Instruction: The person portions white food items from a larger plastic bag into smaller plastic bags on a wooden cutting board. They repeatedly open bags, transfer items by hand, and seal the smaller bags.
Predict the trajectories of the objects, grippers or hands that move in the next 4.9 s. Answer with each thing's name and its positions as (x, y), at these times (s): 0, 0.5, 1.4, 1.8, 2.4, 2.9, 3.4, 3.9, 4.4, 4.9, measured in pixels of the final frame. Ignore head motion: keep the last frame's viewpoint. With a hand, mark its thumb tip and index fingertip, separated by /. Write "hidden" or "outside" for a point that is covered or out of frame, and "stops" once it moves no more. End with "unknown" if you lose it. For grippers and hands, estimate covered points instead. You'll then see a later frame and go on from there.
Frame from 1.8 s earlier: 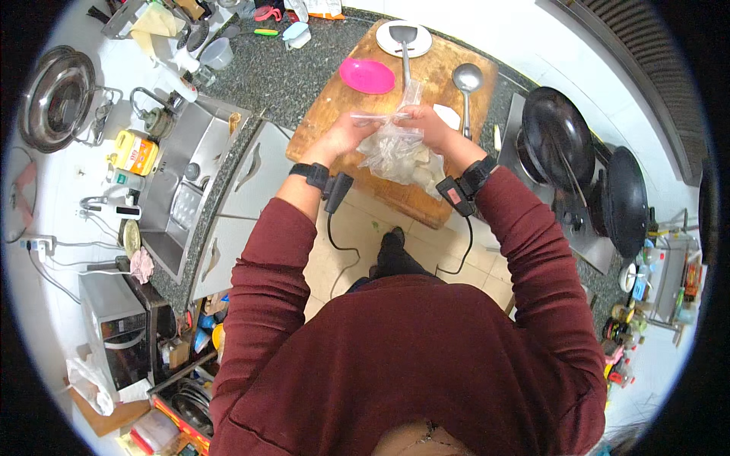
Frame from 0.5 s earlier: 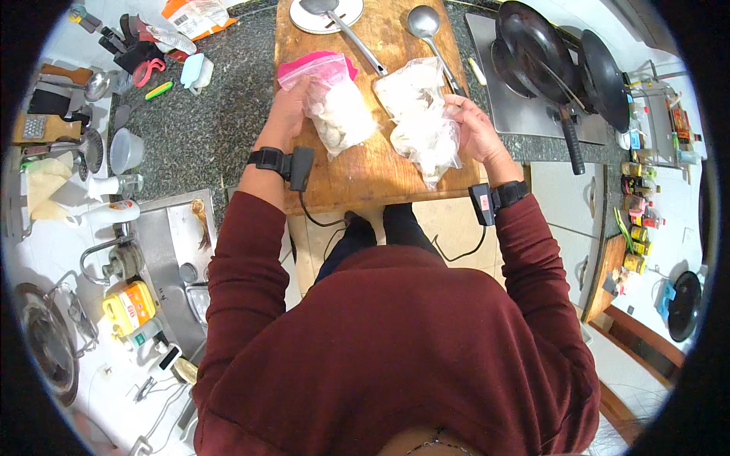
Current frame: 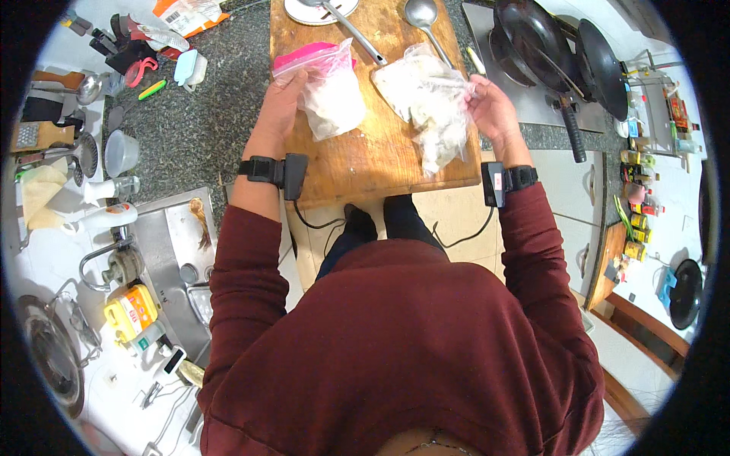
clear zip bag of dumplings: (331, 96) (334, 99) (330, 109) (337, 108) (330, 115) (312, 111) (337, 98) (349, 93) (340, 98) (340, 98)
crumpled clear bag of dumplings: (441, 123) (443, 124) (455, 109) stops
left hand: (304, 71)/(317, 72) (311, 75)/(323, 73) (316, 71)/(315, 67) (352, 99)/(354, 107) (319, 104)/(322, 120) (279, 103)/(287, 121) (333, 99)/(334, 114) (350, 102)/(340, 115) (429, 88)/(425, 92) (422, 90)/(420, 101)
right hand: (476, 87)/(469, 77) (484, 88)/(485, 87) (370, 96)/(370, 102) (357, 105)/(357, 109) (351, 82)/(361, 92) (338, 69)/(347, 81) (439, 57)/(455, 59) (437, 51)/(434, 47) (439, 80)/(438, 84) (423, 99)/(429, 102)

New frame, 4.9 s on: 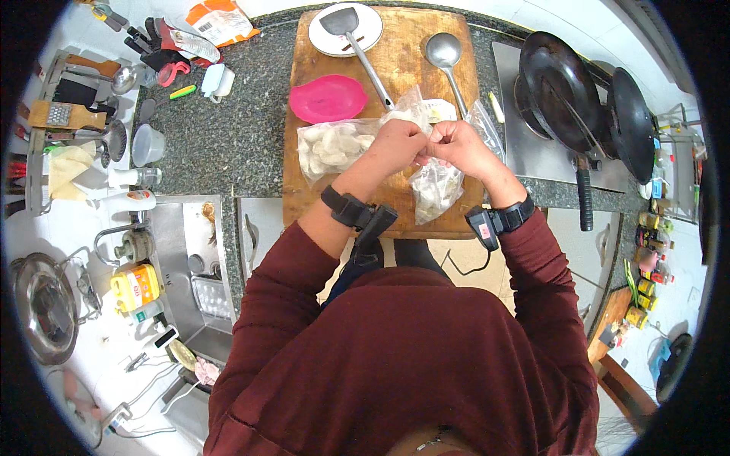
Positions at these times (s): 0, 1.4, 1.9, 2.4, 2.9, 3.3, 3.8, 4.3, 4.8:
large clear bag of dumplings: (413, 117) (429, 118) (409, 127) (416, 122) (434, 117) (455, 131) (458, 115) (472, 113) (487, 117)
left hand: (427, 139)/(424, 150) (410, 140)/(410, 141) (403, 156)/(406, 159) (414, 164)/(415, 168) (403, 138)/(419, 151) (406, 95)/(437, 98) (433, 91)/(427, 89) (449, 84)/(438, 82) (467, 94)/(456, 94)
right hand: (425, 149)/(431, 152) (463, 78)/(468, 83) (416, 118)/(418, 116) (445, 77)/(425, 93) (458, 101)/(447, 108) (505, 129)/(484, 117) (473, 109)/(450, 100) (477, 107)/(452, 92) (484, 99)/(449, 83)

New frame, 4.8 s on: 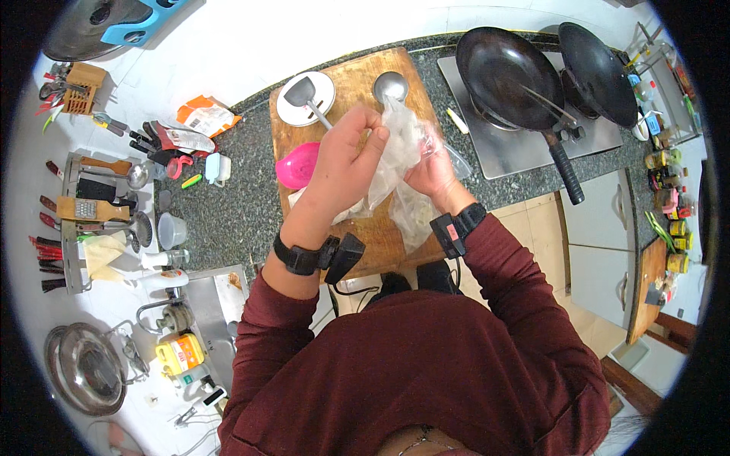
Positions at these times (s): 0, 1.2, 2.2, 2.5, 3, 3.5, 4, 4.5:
clear zip bag of dumplings: (354, 210) (354, 210) (354, 210) (354, 210) (318, 205) (311, 208) (314, 201) (311, 201)
large clear bag of dumplings: (397, 146) (378, 143) (365, 138) (359, 153) stops
handful of white dumplings: hidden (418, 140) (409, 140) (414, 141) (381, 179) (347, 183) (303, 188) hidden
left hand: (382, 132)/(375, 136) (366, 150)/(375, 137) (354, 148)/(347, 153) (378, 197)/(369, 194) (353, 194)/(348, 189) (338, 193)/(331, 186) (284, 196)/(277, 190) (272, 199)/(266, 194)
right hand: (426, 122)/(393, 120) (428, 124)/(405, 121) (414, 124)/(404, 130) (417, 123)/(406, 130) (375, 165)/(369, 169) (346, 190)/(337, 185) (309, 188)/(306, 181) (320, 179)/(334, 183)

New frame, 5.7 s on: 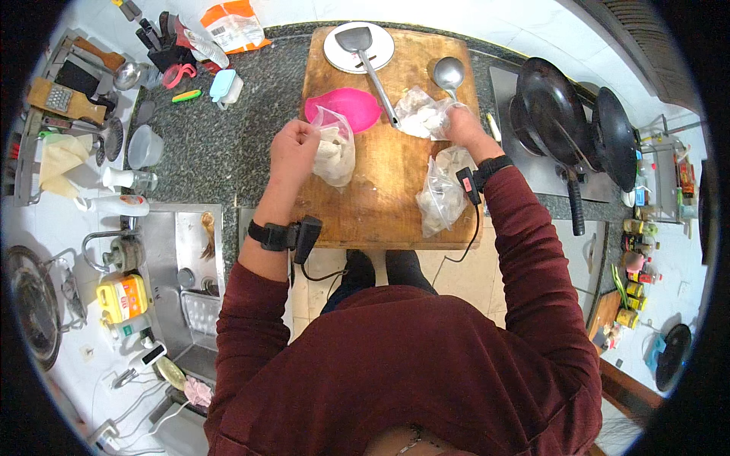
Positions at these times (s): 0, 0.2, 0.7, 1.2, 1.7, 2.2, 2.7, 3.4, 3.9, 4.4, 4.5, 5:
right hand: (445, 126)/(447, 120) (443, 131)/(446, 124) (452, 123)/(453, 111) (359, 126)/(357, 105) (398, 107)/(402, 105) (433, 134)/(436, 123) (417, 133)/(419, 116) (439, 128)/(437, 115) (420, 106)/(422, 104) (434, 137)/(434, 131) (432, 136)/(433, 129) (444, 132)/(449, 118)

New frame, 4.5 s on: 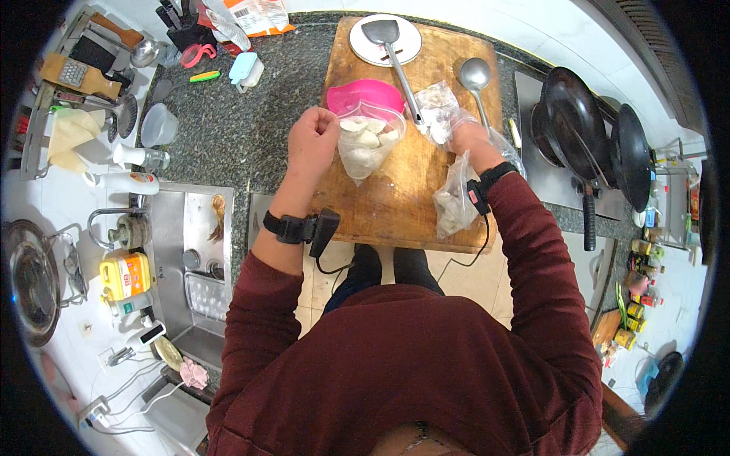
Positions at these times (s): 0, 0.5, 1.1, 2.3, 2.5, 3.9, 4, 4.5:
right hand: (453, 136)/(454, 129) (466, 133)/(472, 120) (390, 132)/(384, 105) (453, 134)/(458, 127) (471, 128)/(478, 122) (434, 126)/(427, 107) (432, 127)/(423, 108) (429, 135)/(425, 123)

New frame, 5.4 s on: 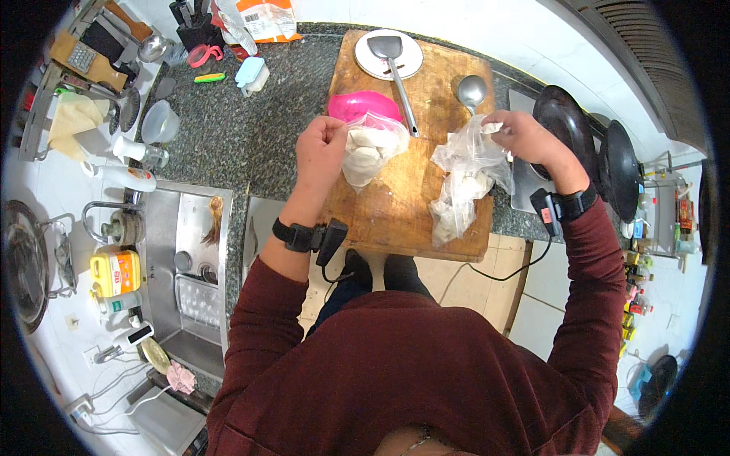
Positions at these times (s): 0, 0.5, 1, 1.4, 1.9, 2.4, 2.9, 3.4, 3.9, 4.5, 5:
clear zip bag of dumplings: (372, 149) (368, 153) (365, 153) (368, 152) (383, 141) (388, 143) (390, 145) (381, 149) (383, 150) (390, 149) (389, 150)
large clear bag of dumplings: (471, 150) (487, 142) stops
left hand: (345, 129)/(342, 130) (344, 130)/(343, 131) (346, 128)/(344, 131) (357, 124)/(344, 117) (353, 115)/(344, 118) (367, 130)/(376, 119) (365, 120)/(367, 121) (364, 119)/(367, 118) (363, 120)/(365, 119) (378, 126)/(379, 122) (383, 127)/(380, 129)
right hand: (494, 137)/(484, 126) (406, 138)/(392, 125) (376, 129)/(374, 118) (379, 176)/(387, 168) (423, 139)/(425, 136) (428, 146)/(432, 141) (433, 147)/(436, 143) (373, 121)/(382, 112) (380, 130)/(390, 123) (401, 131)/(404, 121) (401, 151)/(405, 128)

